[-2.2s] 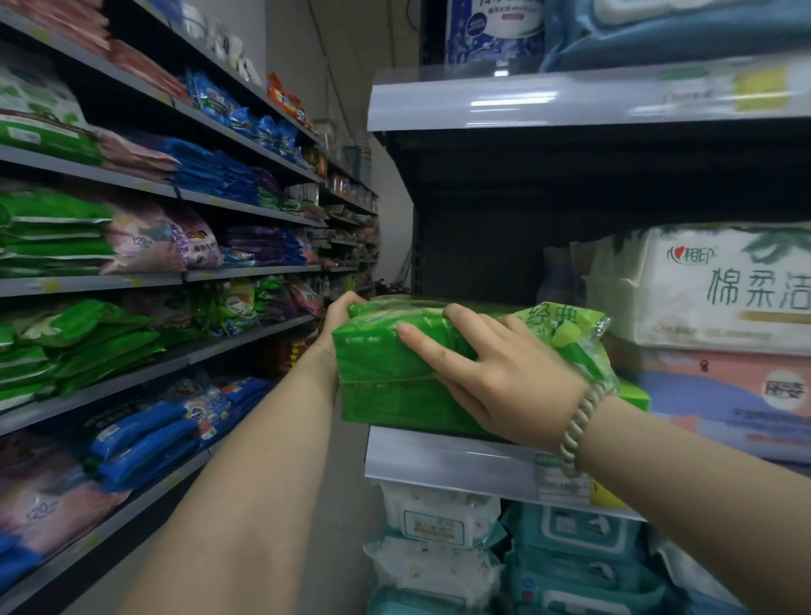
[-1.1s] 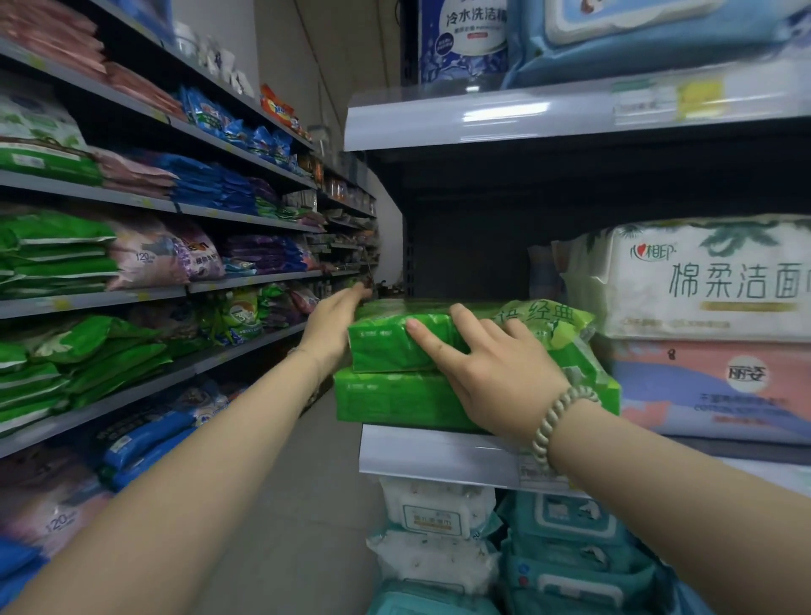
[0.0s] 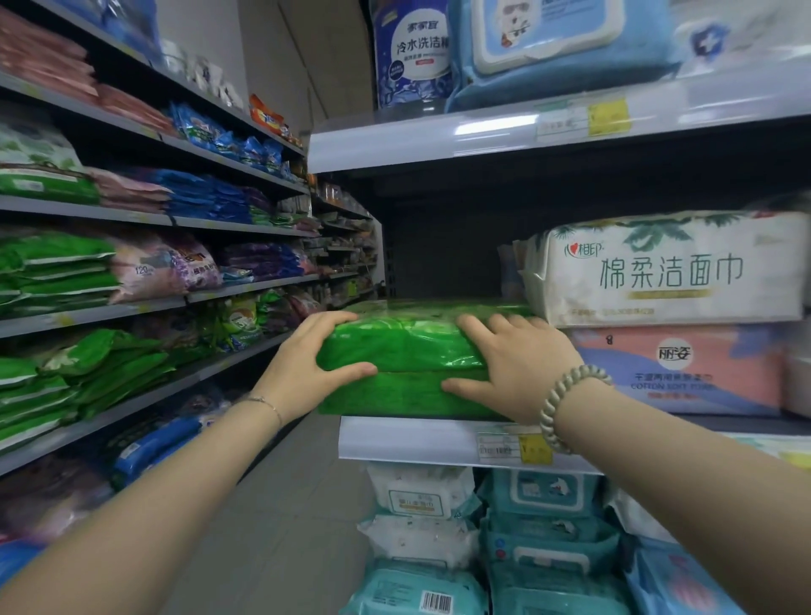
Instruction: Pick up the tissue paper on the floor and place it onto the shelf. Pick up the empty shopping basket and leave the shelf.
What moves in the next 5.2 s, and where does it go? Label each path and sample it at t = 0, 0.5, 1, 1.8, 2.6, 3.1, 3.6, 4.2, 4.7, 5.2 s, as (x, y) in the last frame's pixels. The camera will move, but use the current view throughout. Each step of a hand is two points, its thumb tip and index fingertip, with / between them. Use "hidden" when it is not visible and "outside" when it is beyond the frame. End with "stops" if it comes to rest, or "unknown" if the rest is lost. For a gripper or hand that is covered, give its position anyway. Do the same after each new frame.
left hand: (376, 364)/(363, 315) (381, 375)/(355, 316) (468, 412)/(502, 342) (605, 394)/(613, 271) outside outside outside outside outside outside
right hand: (439, 375)/(455, 311) (470, 388)/(464, 320) (567, 425)/(553, 396) (709, 389)/(668, 314) outside outside outside outside unknown

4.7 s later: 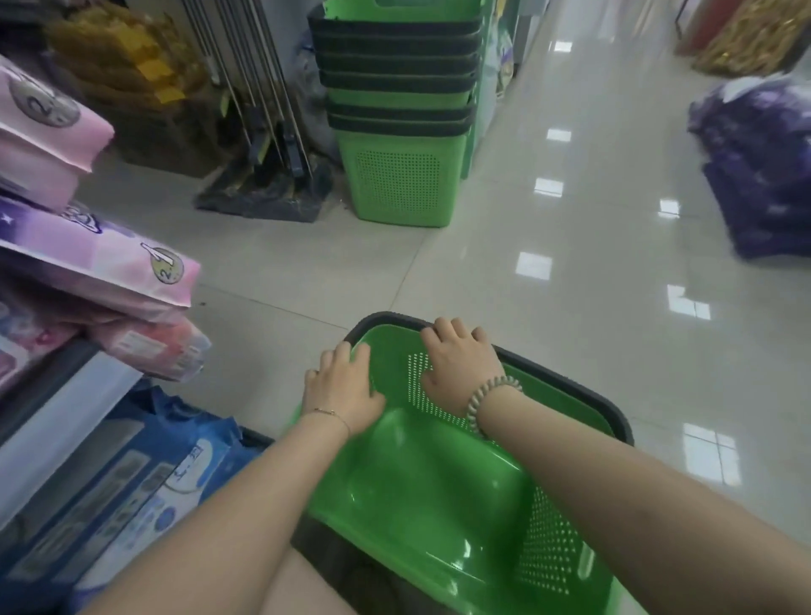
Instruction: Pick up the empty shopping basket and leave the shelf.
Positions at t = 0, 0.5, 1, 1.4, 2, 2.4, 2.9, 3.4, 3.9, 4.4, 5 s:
green shopping basket with black handle: (450, 469) (450, 469) (441, 454) (438, 436) (437, 434) (444, 388) (516, 203) outside outside outside outside
left hand: (379, 387)/(365, 347) (381, 387)/(355, 343) (403, 331)/(422, 274) (416, 325)/(438, 310) (399, 374)/(400, 367) (409, 337)/(401, 323) (490, 91)/(465, 82) outside outside outside outside
right hand: (424, 364)/(424, 334) (449, 380)/(456, 350) (454, 327)/(460, 319) (457, 320)/(459, 314) (482, 413)/(478, 408) (523, 371)/(514, 368) (657, 96)/(659, 92) outside outside outside outside

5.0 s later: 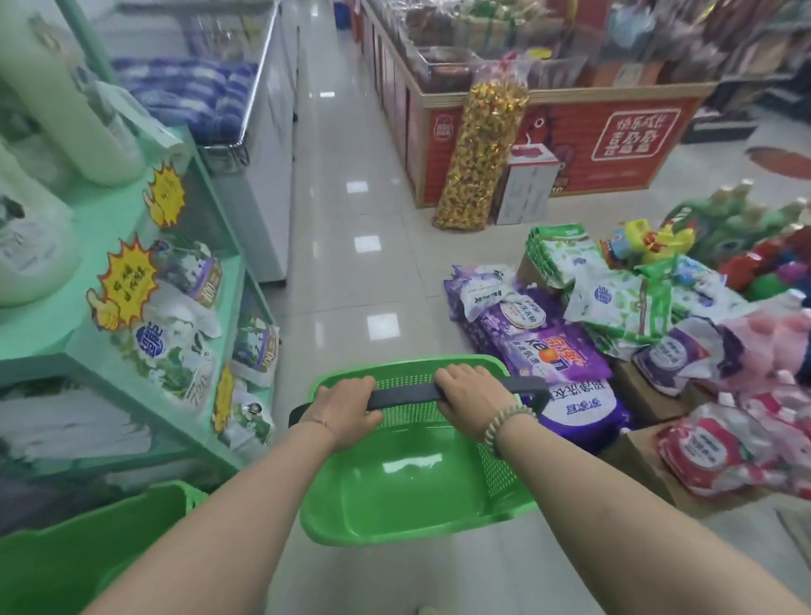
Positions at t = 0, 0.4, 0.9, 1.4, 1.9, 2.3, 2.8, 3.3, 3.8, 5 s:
green shopping basket with black handle: (418, 450) (402, 340) (382, 241) (396, 177) (392, 134) (372, 107) (362, 90) (366, 77) (358, 64) (336, 37)
left hand: (379, 404)/(372, 404) (371, 310)/(366, 309) (359, 215)/(356, 213) (373, 157)/(369, 153) (369, 120)/(366, 118) (355, 91)/(352, 90) (348, 80)/(345, 76) (352, 72)/(349, 71) (347, 57)/(344, 56) (326, 36)/(324, 34)
right hand: (433, 390)/(439, 394) (414, 296)/(418, 300) (395, 201)/(399, 203) (404, 144)/(407, 146) (396, 106)/(398, 104) (378, 81)/(381, 80) (369, 71)/(371, 70) (373, 67)/(374, 66) (363, 53)/(365, 53) (340, 31)/(341, 31)

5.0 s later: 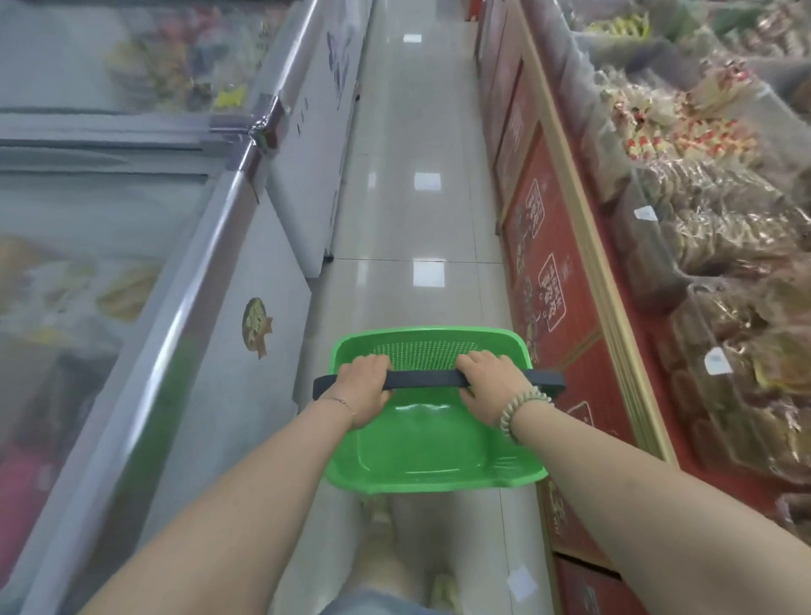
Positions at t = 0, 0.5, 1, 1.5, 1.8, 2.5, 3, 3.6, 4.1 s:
green shopping basket with black handle: (433, 412) (410, 307) (415, 298) (419, 318) (417, 318) (418, 326) (418, 317) stops
left hand: (394, 383)/(388, 376) (385, 301)/(386, 297) (391, 298)/(391, 295) (393, 326)/(396, 320) (391, 329)/(395, 322) (385, 344)/(392, 338) (387, 320)/(396, 309) (391, 302)/(396, 284) (390, 311)/(397, 297)
right hand: (456, 377)/(460, 379) (435, 301)/(441, 300) (437, 297)/(439, 295) (436, 323)/(436, 322) (435, 327)/(434, 327) (432, 342)/(434, 341) (433, 317)/(431, 310) (441, 301)/(434, 285) (438, 301)/(437, 292)

